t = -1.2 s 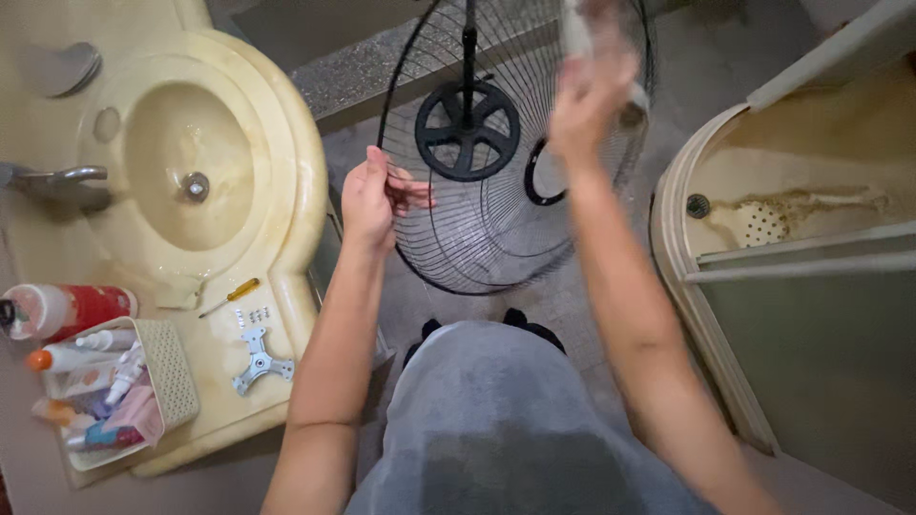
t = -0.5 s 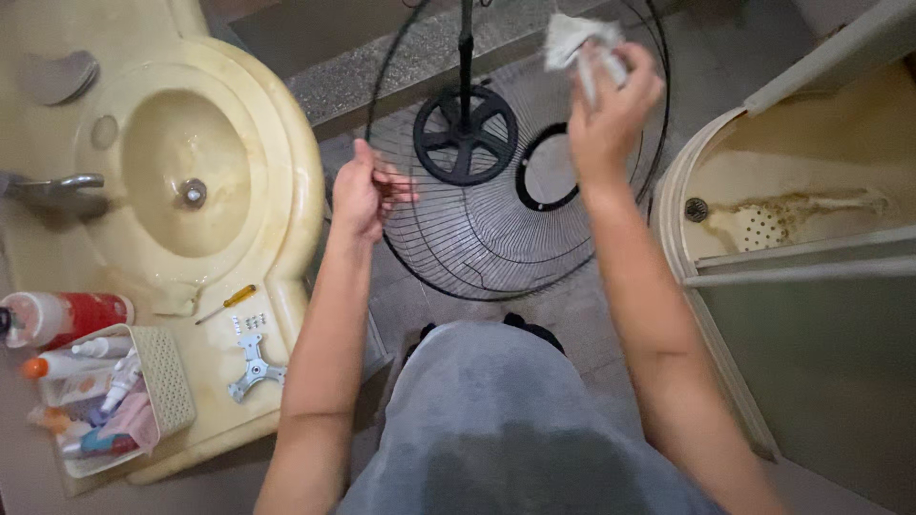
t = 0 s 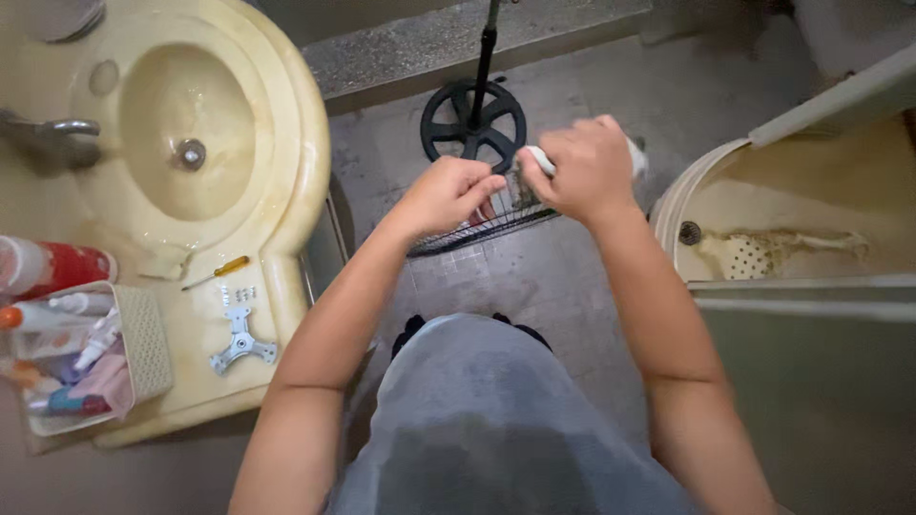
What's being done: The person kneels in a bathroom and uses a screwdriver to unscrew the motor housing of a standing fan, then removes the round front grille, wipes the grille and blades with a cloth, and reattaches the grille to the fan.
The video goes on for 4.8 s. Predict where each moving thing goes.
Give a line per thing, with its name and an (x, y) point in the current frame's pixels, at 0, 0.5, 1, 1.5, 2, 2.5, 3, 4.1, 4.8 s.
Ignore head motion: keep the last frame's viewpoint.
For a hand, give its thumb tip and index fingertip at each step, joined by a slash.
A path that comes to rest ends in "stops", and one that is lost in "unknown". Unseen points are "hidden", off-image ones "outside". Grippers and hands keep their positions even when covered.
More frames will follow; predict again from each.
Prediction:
round black wire fan grille: (494, 217) (521, 180) (529, 181) (528, 140) (534, 158) (506, 151) (438, 225) (311, 505) (217, 492)
grayish white cloth: (608, 157) (664, 92) (641, 44) (480, 158) (603, 52) (467, 208) (435, 160) (237, 376) (131, 346)
left hand: (503, 181)/(489, 202) (410, 150)/(408, 183) (436, 146)/(440, 184) (410, 157)/(436, 163) (406, 158)/(426, 190) (369, 156)/(395, 183) (363, 228)/(379, 252) outside (219, 494)/(243, 499)
right hand: (521, 154)/(548, 161) (704, 83)/(686, 110) (661, 66)/(661, 37) (450, 202)/(440, 176) (580, 89)/(583, 93) (476, 217)/(462, 211) (449, 170)/(448, 124) (212, 349)/(208, 328) (114, 334)/(114, 310)

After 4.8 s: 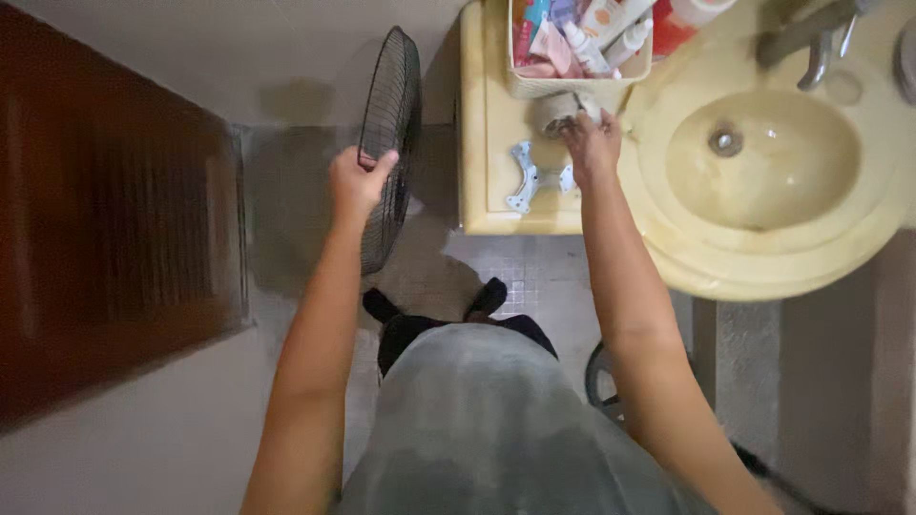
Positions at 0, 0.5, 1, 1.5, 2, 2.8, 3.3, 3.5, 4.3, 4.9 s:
round black wire fan grille: (391, 147) (393, 114) (333, 148) (417, 104) (413, 145) (485, 151) (447, 133) (424, 120) (446, 114) (456, 109)
grayish white cloth: (563, 113) (549, 118) (556, 150) stops
yellow-handled screwdriver: (605, 171) (605, 171) (605, 171) (605, 171) (605, 171) (605, 171) (604, 172) (604, 173) (586, 195) (582, 201)
left hand: (389, 152)/(375, 167) (407, 178)/(394, 194) (425, 271)/(407, 255) (343, 248)/(302, 231) (273, 234)/(282, 208) (315, 211)/(318, 197) (287, 211)/(344, 200) (278, 216)/(329, 201) (316, 205)/(361, 194) (318, 189)/(363, 181)
right hand: (579, 97)/(598, 91) (524, 122)/(530, 111) (454, 181)/(452, 162) (522, 226)/(524, 193) (624, 174)/(637, 142) (661, 179)/(636, 169) (639, 190)/(597, 172) (599, 180)/(596, 188) (579, 195)/(589, 185) (571, 192)/(577, 192)

